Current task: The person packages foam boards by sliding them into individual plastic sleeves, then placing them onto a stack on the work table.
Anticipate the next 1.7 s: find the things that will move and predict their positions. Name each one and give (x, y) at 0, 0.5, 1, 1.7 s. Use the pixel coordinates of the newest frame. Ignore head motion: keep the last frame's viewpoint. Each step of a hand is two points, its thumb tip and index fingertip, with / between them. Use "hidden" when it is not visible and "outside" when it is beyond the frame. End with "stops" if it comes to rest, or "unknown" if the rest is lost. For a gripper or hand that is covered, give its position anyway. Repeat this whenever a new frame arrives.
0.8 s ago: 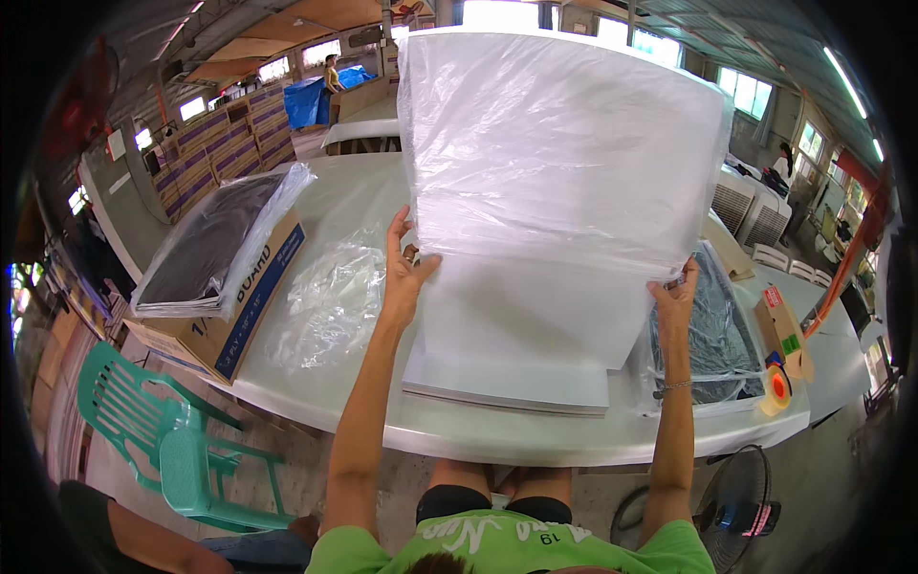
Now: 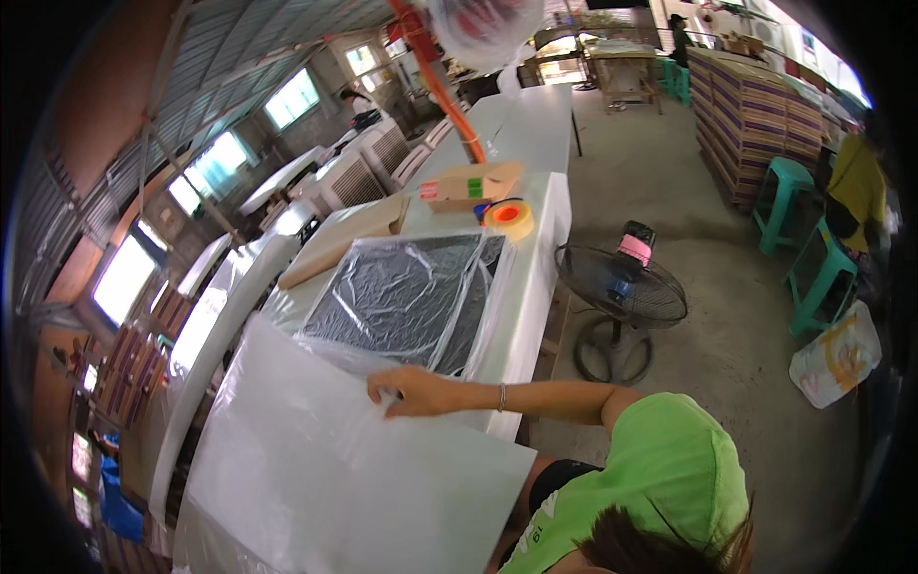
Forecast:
white foam board: (351, 466) (421, 496) (422, 496) (416, 488)
clear plastic sleeve: (280, 438) (358, 476) (373, 481) (409, 486)
right hand: (388, 421)/(381, 402) (439, 436)/(439, 424) (477, 432)/(466, 429) (541, 447)/(520, 440)

